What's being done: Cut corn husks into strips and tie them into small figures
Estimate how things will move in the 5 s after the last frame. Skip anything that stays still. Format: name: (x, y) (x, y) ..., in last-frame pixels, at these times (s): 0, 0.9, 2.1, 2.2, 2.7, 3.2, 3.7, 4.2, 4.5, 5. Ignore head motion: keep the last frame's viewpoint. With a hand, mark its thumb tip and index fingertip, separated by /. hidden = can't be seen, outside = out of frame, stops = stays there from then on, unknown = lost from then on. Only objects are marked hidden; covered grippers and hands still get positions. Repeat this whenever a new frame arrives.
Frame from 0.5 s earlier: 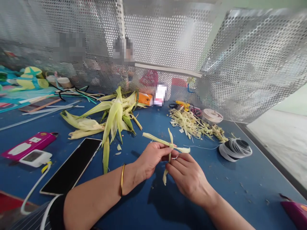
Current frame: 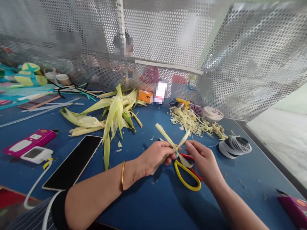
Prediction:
knotted corn husk strips: (176, 148) (180, 157) (172, 144) (171, 143) (179, 158) (173, 151) (173, 146) (171, 144) (174, 149) (174, 148)
left hand: (177, 151)/(178, 153) (183, 164)/(181, 175) (177, 141)/(176, 148) (176, 141)/(176, 146) (185, 171)/(177, 178) (177, 147)/(177, 157) (177, 148)/(182, 147) (176, 145)/(178, 144) (178, 148)/(179, 148) (178, 151)/(180, 152)
right hand: (186, 144)/(182, 146) (177, 151)/(180, 158) (182, 150)/(180, 147) (179, 152)/(176, 152) (177, 154)/(177, 156) (178, 161)/(176, 163) (177, 157)/(174, 154) (171, 162)/(164, 156) (178, 157)/(173, 157) (178, 146)/(179, 150)

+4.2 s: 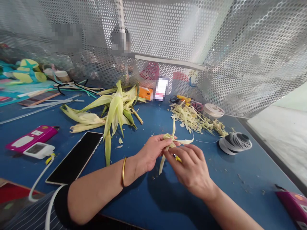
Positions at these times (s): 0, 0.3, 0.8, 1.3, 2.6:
left hand: (177, 141)/(179, 141) (179, 144)/(180, 144) (179, 147)/(180, 148) (174, 140)/(174, 140) (173, 140)/(168, 137)
right hand: (172, 158)/(164, 152) (179, 153)/(174, 153) (179, 142)/(180, 146) (178, 150)/(168, 149) (185, 143)/(184, 139)

